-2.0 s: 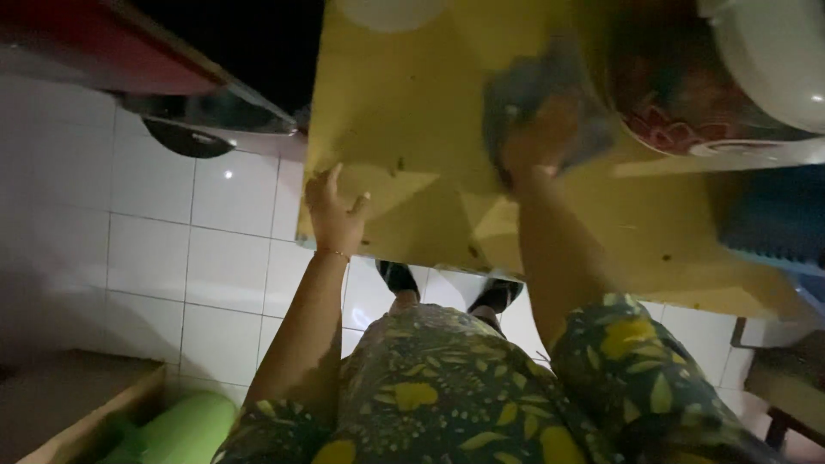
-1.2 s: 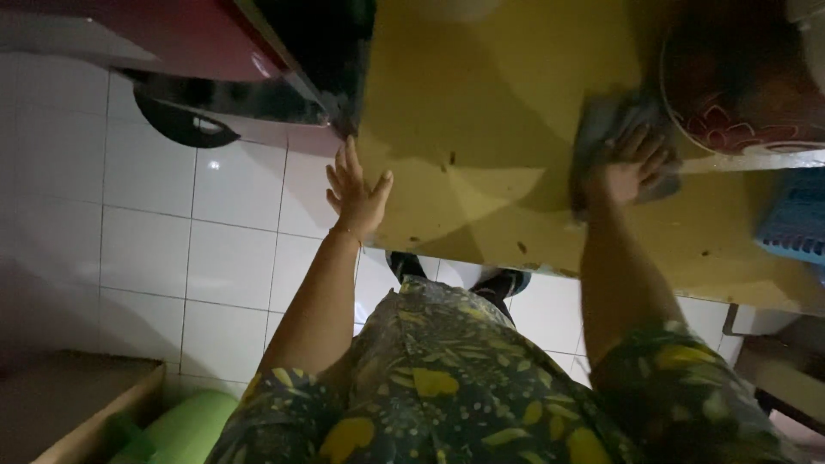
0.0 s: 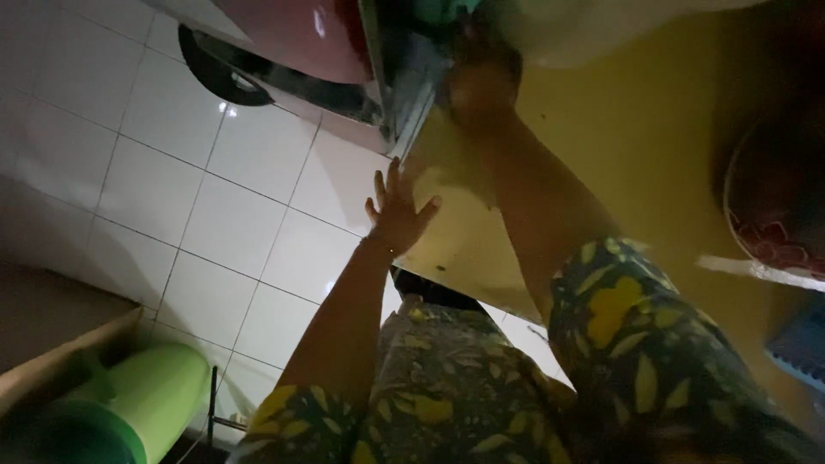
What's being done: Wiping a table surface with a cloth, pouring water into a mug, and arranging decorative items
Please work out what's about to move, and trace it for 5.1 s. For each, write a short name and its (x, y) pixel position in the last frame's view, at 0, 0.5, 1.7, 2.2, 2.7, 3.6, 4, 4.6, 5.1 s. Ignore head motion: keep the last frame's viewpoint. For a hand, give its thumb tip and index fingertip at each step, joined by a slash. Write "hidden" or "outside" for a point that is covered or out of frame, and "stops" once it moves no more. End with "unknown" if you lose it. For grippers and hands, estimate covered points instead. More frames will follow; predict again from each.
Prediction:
gray cloth: (480, 54) (638, 184) (675, 343) (490, 240) (505, 250) (670, 113) (737, 14) (697, 140) (756, 2)
left hand: (441, 199)/(411, 160) (434, 196)/(407, 152) (439, 201)/(421, 153) (430, 192)/(416, 146) (437, 202)/(421, 151) (539, 178)/(539, 101) (541, 182)/(518, 125) (557, 165)/(544, 133) (589, 163)/(543, 121)
right hand: (468, 59)/(460, 35) (618, 199)/(648, 189) (623, 333)/(654, 326) (472, 278)/(471, 255) (475, 260)/(489, 237) (587, 141)/(632, 103) (655, 27)/outside (617, 160)/(663, 129) outside/(713, 16)

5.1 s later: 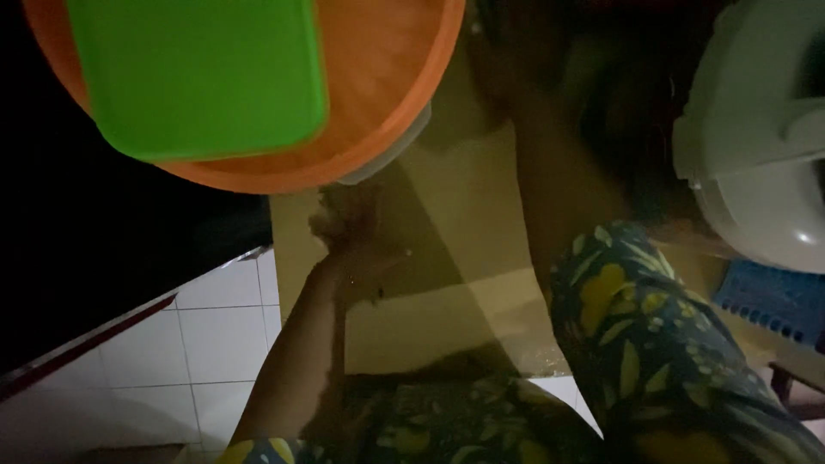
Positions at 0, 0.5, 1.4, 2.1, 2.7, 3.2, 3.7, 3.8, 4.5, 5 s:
gray cloth: (505, 19) (474, 98) (416, 272) (416, 272) (416, 272) (416, 272) (416, 272) (416, 272) (420, 252) (388, 270)
clear tub with orange lid and green top: (264, 90) (264, 90) (297, 101) (365, 139) (556, 381) (695, 390) (729, 347) (735, 345) (657, 339) (657, 339)
left hand: (423, 243)/(381, 202) (412, 256)/(377, 201) (157, 141)/(184, 140) (234, 201)/(247, 153) (467, 431)/(460, 390) (625, 439)/(606, 414) (654, 451)/(632, 420) (625, 436)/(598, 398) (359, 359)/(346, 308) (354, 338)/(326, 289)
right hand: (451, 23)/(496, 22) (422, 131)/(419, 89) (395, 136)/(398, 90) (475, 217)/(475, 198) outside outside (804, 460)/(784, 437) (758, 459)/(730, 432) (406, 264)/(417, 250) (365, 292)/(360, 265)

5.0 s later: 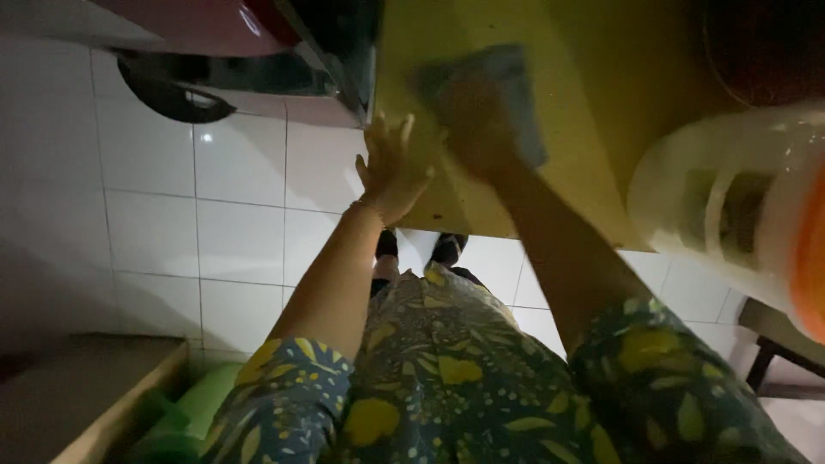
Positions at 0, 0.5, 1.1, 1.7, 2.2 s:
gray cloth: (487, 93) (522, 92) (429, 125) (412, 150) (390, 192)
left hand: (431, 174)/(408, 119) (303, 176)/(300, 143) (295, 208)/(283, 181) (306, 206)/(287, 181) (317, 189)/(290, 167)
right hand: (445, 132)/(444, 103) (474, 129)/(486, 93) (421, 170)/(411, 130) (419, 204)/(400, 159) (362, 253)/(348, 206)

